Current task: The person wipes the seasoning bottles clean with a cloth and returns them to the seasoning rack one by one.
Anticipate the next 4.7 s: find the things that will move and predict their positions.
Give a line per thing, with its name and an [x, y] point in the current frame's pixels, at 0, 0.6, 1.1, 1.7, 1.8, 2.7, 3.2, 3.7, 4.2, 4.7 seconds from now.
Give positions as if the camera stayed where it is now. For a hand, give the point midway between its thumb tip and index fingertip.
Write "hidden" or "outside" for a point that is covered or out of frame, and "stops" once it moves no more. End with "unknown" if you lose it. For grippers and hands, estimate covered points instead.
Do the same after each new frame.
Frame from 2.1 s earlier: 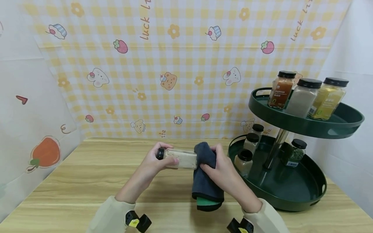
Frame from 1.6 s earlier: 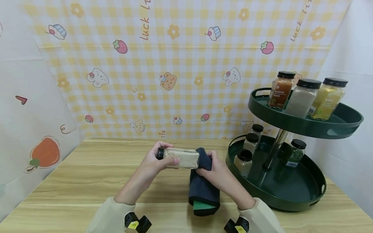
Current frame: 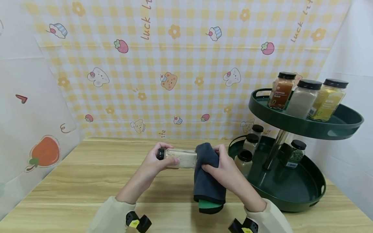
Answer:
dark gray and green cloth: [209, 179] [205, 184] [208, 180] [212, 180] [212, 182] [205, 194] [202, 198] stops
right hand: [204, 158] [200, 163] [204, 158] [203, 157] [202, 159] [193, 176] [215, 174] [247, 188] [250, 188] [237, 174]

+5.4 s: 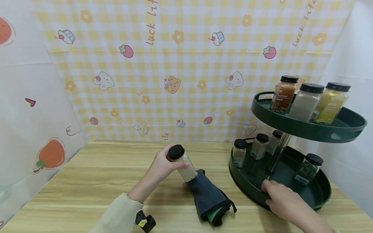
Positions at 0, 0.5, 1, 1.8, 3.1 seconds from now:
black-capped bottle of pale seasoning: [183, 164] [184, 163] [186, 162] [202, 154] hidden
left hand: [184, 157] [185, 156] [188, 156] [202, 148] unknown
right hand: [262, 198] [259, 195] [246, 186] [255, 191] unknown

